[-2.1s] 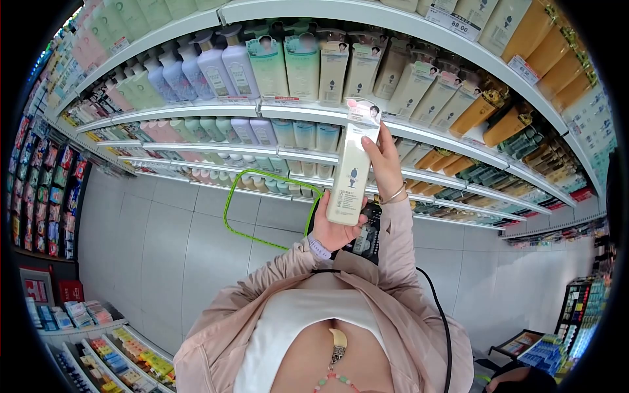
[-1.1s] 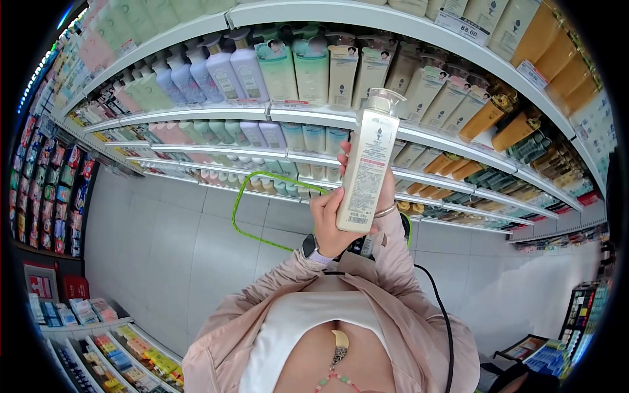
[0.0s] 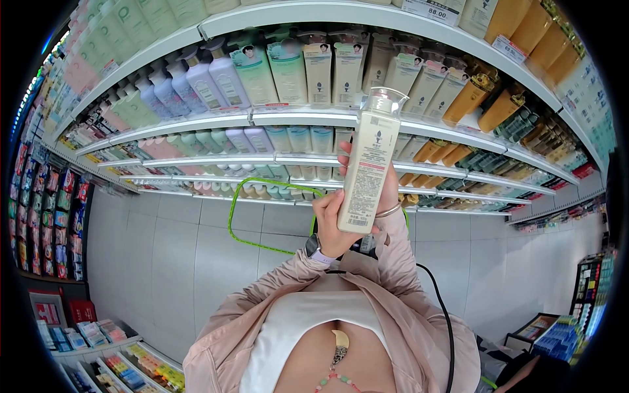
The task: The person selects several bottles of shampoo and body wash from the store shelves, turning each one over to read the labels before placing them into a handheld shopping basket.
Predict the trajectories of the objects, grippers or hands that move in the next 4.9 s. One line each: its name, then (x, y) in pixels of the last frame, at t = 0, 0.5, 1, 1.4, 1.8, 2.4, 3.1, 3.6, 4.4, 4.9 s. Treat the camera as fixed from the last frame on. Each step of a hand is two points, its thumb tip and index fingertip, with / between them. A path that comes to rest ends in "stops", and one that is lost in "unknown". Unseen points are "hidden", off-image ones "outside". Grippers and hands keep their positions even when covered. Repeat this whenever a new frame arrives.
cream rectangular pump bottle: (369, 165) (383, 170) (383, 187) (368, 234) (351, 240) (339, 238) (331, 233) stops
left hand: (378, 230)/(339, 191) (390, 234)/(354, 190) (388, 228)/(367, 203) (354, 244)/(357, 247) (338, 247)/(343, 247) (339, 239)/(341, 238) (334, 235)/(337, 236) (343, 222)/(349, 218) (294, 231)/(299, 226) (234, 199)/(240, 196)
right hand: (384, 147)/(355, 136) (404, 152)/(375, 141) (403, 178)/(386, 174) (373, 227)/(371, 230) (348, 233)/(352, 236) (331, 233)/(346, 229) (338, 240)/(342, 238) (344, 231)/(341, 233) (298, 163)/(292, 164) (205, 82)/(204, 76)

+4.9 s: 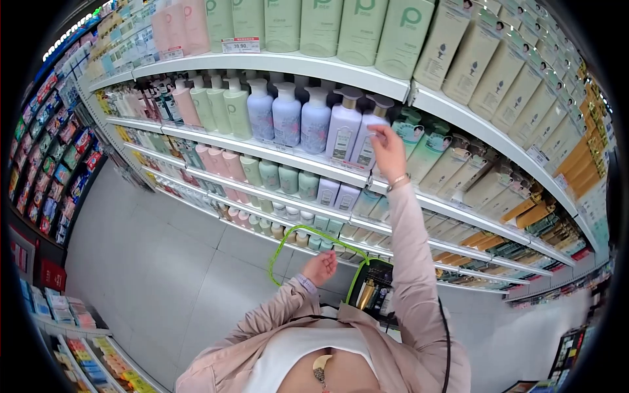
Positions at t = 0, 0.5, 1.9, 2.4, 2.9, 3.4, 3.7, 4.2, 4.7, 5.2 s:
lavender pump bottle with gold collar: (343, 132) (340, 133) (344, 205) (331, 202) (336, 204) (353, 199) (347, 187) (351, 204) (349, 210) (350, 209)
left hand: (327, 254)/(332, 252) (321, 261)/(326, 259) (313, 202)/(354, 209) (301, 205)/(340, 209) (307, 203)/(340, 207) (319, 212)/(352, 222) (338, 222)/(310, 191) (345, 255)/(312, 213) unknown
right hand: (372, 138)/(371, 130) (348, 109)/(355, 97) (361, 153)/(358, 151) (353, 171)/(349, 159) (355, 175)/(357, 163) (375, 177)/(379, 161) (370, 184)/(364, 174) (384, 186)/(350, 173) (378, 186)/(344, 176) (380, 186)/(345, 175)

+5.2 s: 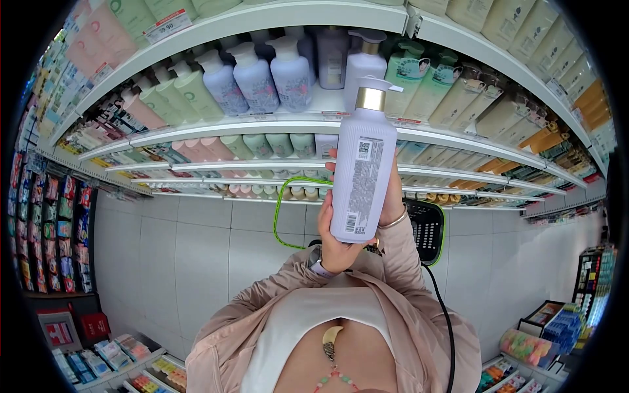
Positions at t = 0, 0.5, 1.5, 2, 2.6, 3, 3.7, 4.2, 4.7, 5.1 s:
lavender pump bottle with gold collar: (362, 174) (362, 174) (373, 230) (400, 259) (393, 247) (386, 244) (391, 239) stops
right hand: (395, 146)/(348, 139) (397, 148)/(356, 139) (405, 221)/(404, 211) (429, 238)/(439, 236) (408, 229)/(419, 224) (393, 228)/(402, 224) (396, 237)/(395, 237) (399, 250)/(398, 249) (381, 261)/(378, 259) (359, 255)/(356, 253)

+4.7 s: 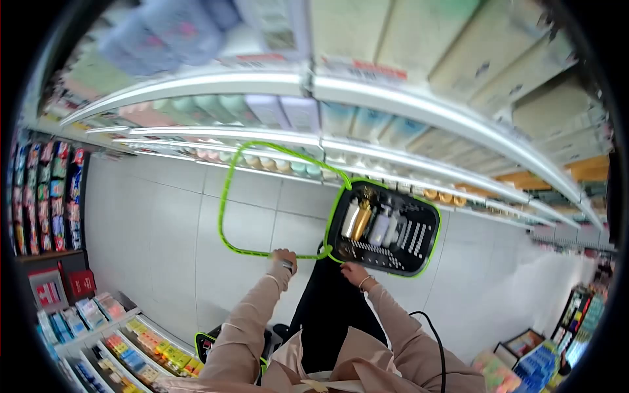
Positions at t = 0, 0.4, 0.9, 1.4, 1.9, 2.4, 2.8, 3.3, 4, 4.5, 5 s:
pale green pump bottle: hidden (110, 59) (110, 59) (110, 59) (110, 59) (110, 59) (110, 59) (110, 59) (109, 57) (95, 70) (84, 128)
black shopping basket with green handle: (383, 228) (377, 237) (342, 248) (323, 240) (286, 229) (245, 213) (229, 207) (218, 206) (191, 221) stops
left hand: (295, 263)/(289, 258) (249, 263)/(246, 261) (226, 276)/(225, 275) (208, 261)/(205, 261) (179, 243)/(179, 243) (159, 231)/(160, 231) (154, 221)/(155, 220) (150, 230)/(151, 224) (124, 130)/(134, 125) (102, 114)/(114, 101) (79, 133)/(93, 121)
right hand: (342, 269)/(341, 265) (300, 265)/(299, 260) (252, 290)/(259, 284) (247, 274)/(254, 268) (220, 251)/(227, 249) (181, 234)/(188, 232) (177, 240)/(184, 239) (167, 229)/(174, 227) (85, 54)/(88, 37) (70, 80)/(72, 64) unknown

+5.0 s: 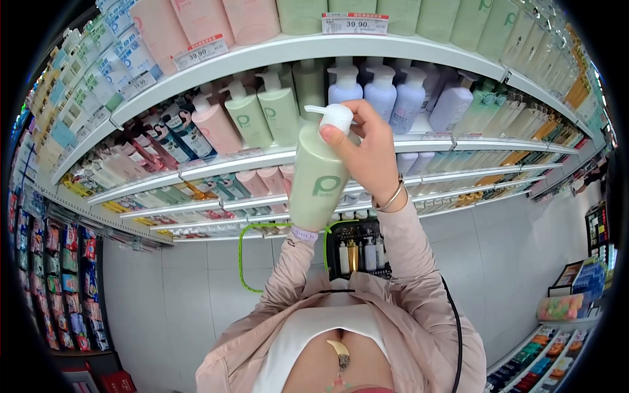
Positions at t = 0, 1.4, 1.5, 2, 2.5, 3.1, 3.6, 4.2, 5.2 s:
pale green pump bottle: (320, 173) (348, 209) (348, 209) (349, 202) (341, 191) (344, 193) (351, 197) (371, 201) (386, 258)
left hand: (286, 182)/(323, 169) (329, 237)/(363, 228) (329, 238)/(363, 229) (331, 237)/(354, 224) (365, 246)/(341, 233) (366, 245)/(351, 234) (373, 247)/(361, 240) (390, 251)/(376, 240) (386, 269)/(382, 271)
right hand: (323, 130)/(336, 113) (356, 168)/(350, 154) (356, 169)/(351, 154) (366, 166)/(358, 150) (368, 167)/(343, 170) (370, 167)/(344, 172) (379, 172)/(352, 177) (398, 181)/(376, 181) (384, 248)/(394, 244)

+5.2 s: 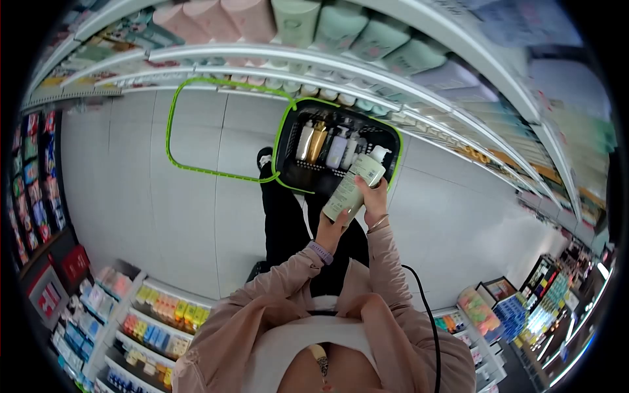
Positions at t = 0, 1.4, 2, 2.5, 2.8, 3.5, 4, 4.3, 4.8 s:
pale green pump bottle: (353, 188) (328, 152) stops
black shopping basket with green handle: (339, 149) (339, 149) (339, 149) (336, 152) (337, 157) (328, 156) (330, 153) (329, 152) (302, 145)
left hand: (345, 211)/(339, 205) (324, 163)/(326, 162) (245, 175)/(237, 178) (254, 207)/(251, 207) (295, 225)/(293, 221) (228, 198)/(229, 193) (207, 178)/(208, 174) (202, 175)/(204, 171) (166, 168)/(170, 164)
right hand: (356, 178)/(373, 174) (327, 155)/(331, 155) (323, 207)/(321, 204) (306, 229)/(304, 222) (285, 201)/(267, 199) (171, 166)/(175, 167) (162, 147)/(168, 146) (157, 145)/(163, 145) (142, 142)/(150, 141)

